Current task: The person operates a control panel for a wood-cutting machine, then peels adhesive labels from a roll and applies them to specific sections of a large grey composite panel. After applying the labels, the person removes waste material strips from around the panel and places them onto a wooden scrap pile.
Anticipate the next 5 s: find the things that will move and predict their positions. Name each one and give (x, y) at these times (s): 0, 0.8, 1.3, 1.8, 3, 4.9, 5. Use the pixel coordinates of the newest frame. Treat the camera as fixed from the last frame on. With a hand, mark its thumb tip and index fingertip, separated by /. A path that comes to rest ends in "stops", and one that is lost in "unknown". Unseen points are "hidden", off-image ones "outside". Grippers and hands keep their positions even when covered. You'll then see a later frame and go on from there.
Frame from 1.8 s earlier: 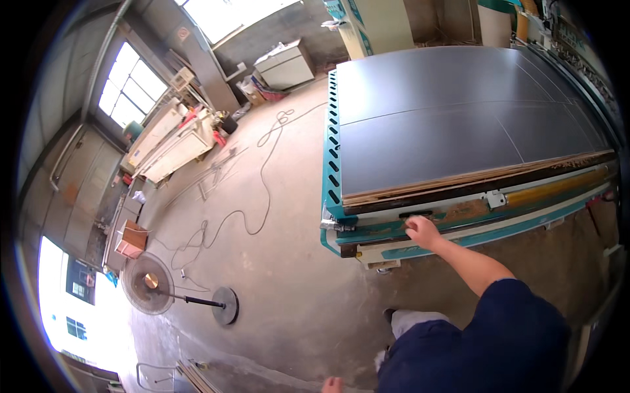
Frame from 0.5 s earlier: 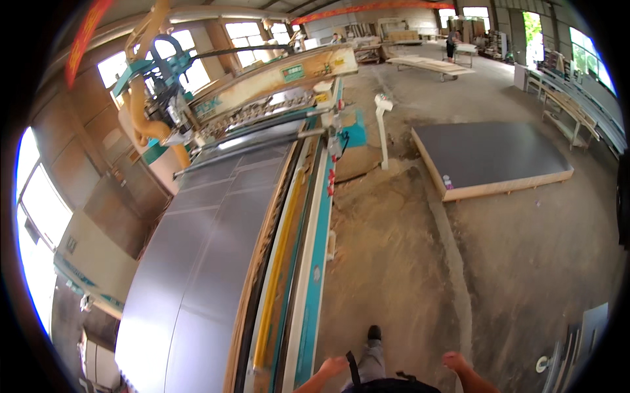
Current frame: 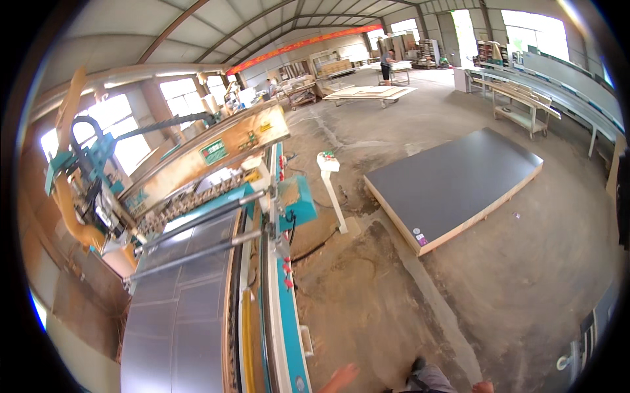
left hand: (355, 371)/(356, 370) (332, 251)/(333, 257) (328, 163)/(322, 163) (330, 165)/(322, 169) (324, 156)/(321, 161) (336, 171)/(340, 173) (333, 177)/(335, 180)
right hand: (473, 382)/(470, 385) (437, 228)/(436, 230) (430, 224)/(429, 225) (393, 151)/(392, 151) (330, 142)/(330, 143) (312, 165)/(311, 169) (317, 167)/(315, 173)

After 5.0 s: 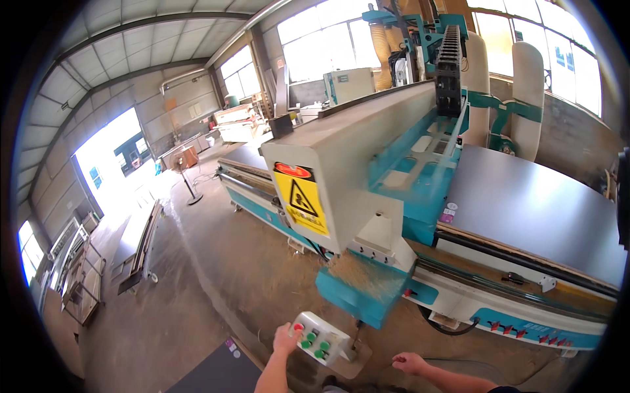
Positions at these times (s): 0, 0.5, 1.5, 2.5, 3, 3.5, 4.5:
left hand: (301, 331)/(296, 330) (316, 332)/(319, 326) (317, 340)/(323, 331) (307, 336)/(307, 333) (307, 338)/(307, 330) (307, 342)/(318, 326) (309, 340)/(320, 325)
right hand: (393, 366)/(395, 359) (341, 363)/(355, 343) (327, 365)/(357, 349) (325, 362)/(351, 348) stops

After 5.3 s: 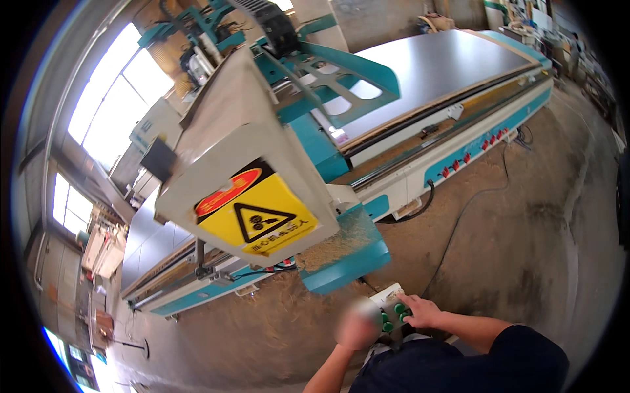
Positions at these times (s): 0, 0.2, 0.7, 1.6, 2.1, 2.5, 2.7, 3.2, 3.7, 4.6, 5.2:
roll of white adhesive labels: hidden (526, 83) (526, 83) (526, 83) (526, 83) (526, 83) (526, 83) (526, 83) (528, 91) (566, 132) (579, 186)
left hand: (376, 333)/(364, 311) (377, 334)/(364, 311) (371, 334)/(360, 312) (522, 244)/(523, 229) (537, 178)/(536, 173) (547, 142)/(542, 141) (541, 143)/(535, 145) (540, 131)/(538, 134) (582, 149)/(582, 154) (573, 141)/(570, 146) (586, 185)/(589, 199)
right hand: (406, 320)/(402, 295) (403, 321)/(401, 297) (418, 315)/(422, 294) (543, 273)/(543, 273) (559, 224)/(558, 227) (570, 192)/(570, 192) (574, 165)/(574, 166) (551, 95)/(553, 96) (525, 85)/(529, 83) (569, 131)/(562, 131) (582, 183)/(575, 194)

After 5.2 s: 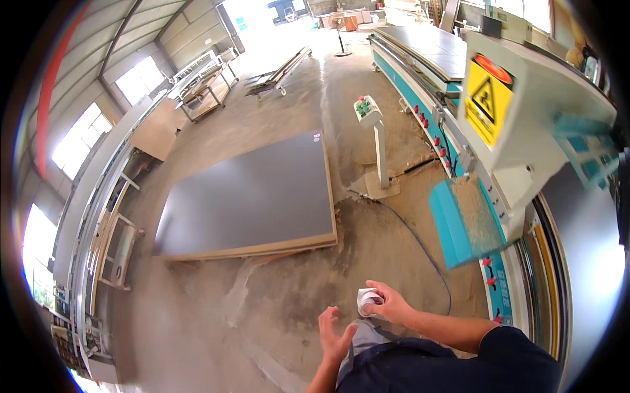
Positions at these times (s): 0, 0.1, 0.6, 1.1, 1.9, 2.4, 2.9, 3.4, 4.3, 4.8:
roll of white adhesive labels: (369, 301) (358, 274) (350, 152) (336, 86) (328, 60) (334, 53) (341, 34) (340, 25) (370, 16) (390, 12)
left hand: (355, 324)/(338, 308) (355, 295)/(340, 279) (346, 160)/(347, 148) (331, 84)/(333, 90) (324, 59)/(326, 60) (326, 51)/(324, 54) (339, 35)/(339, 33) (338, 26)/(338, 26) (368, 17)/(370, 17) (389, 13)/(390, 14)
right hand: (366, 312)/(367, 285) (358, 283)/(358, 258) (345, 155)/(350, 139) (339, 88)/(342, 82) (344, 64)/(344, 63) (330, 46)/(331, 49) (338, 34)/(339, 37) (339, 25)/(339, 26) (375, 15)/(374, 16) (396, 11)/(395, 12)

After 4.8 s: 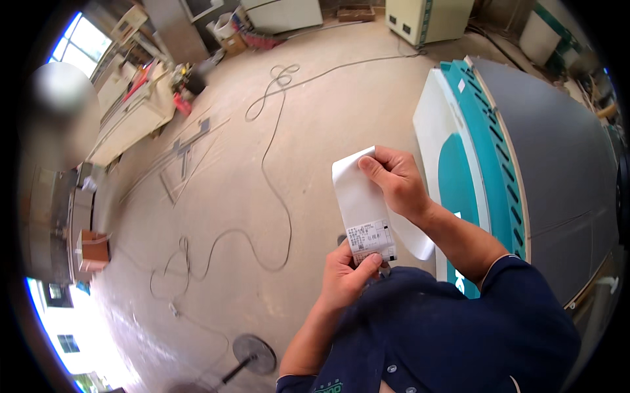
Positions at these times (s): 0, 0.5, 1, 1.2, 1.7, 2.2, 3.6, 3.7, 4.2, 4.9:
roll of white adhesive labels: (369, 238) (342, 68) (331, 19) (338, 4) outside outside (400, 160) (383, 251) outside outside
left hand: (379, 257)/(382, 246) (340, 82)/(342, 89) (325, 28)/(327, 33) (331, 11)/(334, 15) outside outside (390, 149)/(385, 156) (377, 236)/(374, 244) outside outside
right hand: (366, 159)/(361, 170) (356, 40)/(352, 47) outside/(342, 4) outside outside outside (381, 148)/(378, 157) (362, 232)/(362, 237) outside outside/(365, 388)

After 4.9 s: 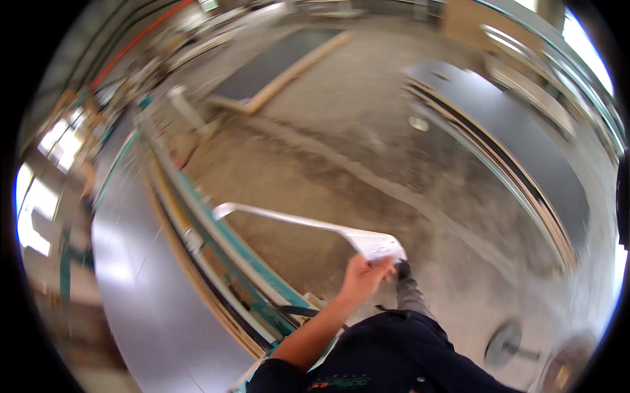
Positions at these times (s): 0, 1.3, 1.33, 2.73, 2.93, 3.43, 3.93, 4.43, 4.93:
roll of white adhesive labels: (379, 249) (191, 120) (188, 121) (140, 165) (134, 169) (128, 169) (130, 168) (139, 161) (144, 158)
left hand: (391, 261)/(393, 253) (197, 120)/(197, 123) (194, 121)/(194, 124) (140, 161)/(141, 167) (133, 166)/(135, 169) (127, 167)/(130, 168) (131, 167)/(132, 170) (143, 157)/(143, 164) (148, 155)/(150, 160)
right hand: (443, 340)/(439, 341) (194, 112)/(189, 111) (191, 113)/(187, 113) (123, 180)/(123, 179) (130, 175)/(129, 175) (136, 168)/(133, 174) (131, 162)/(127, 164) (139, 154)/(136, 156) (142, 153)/(141, 153)

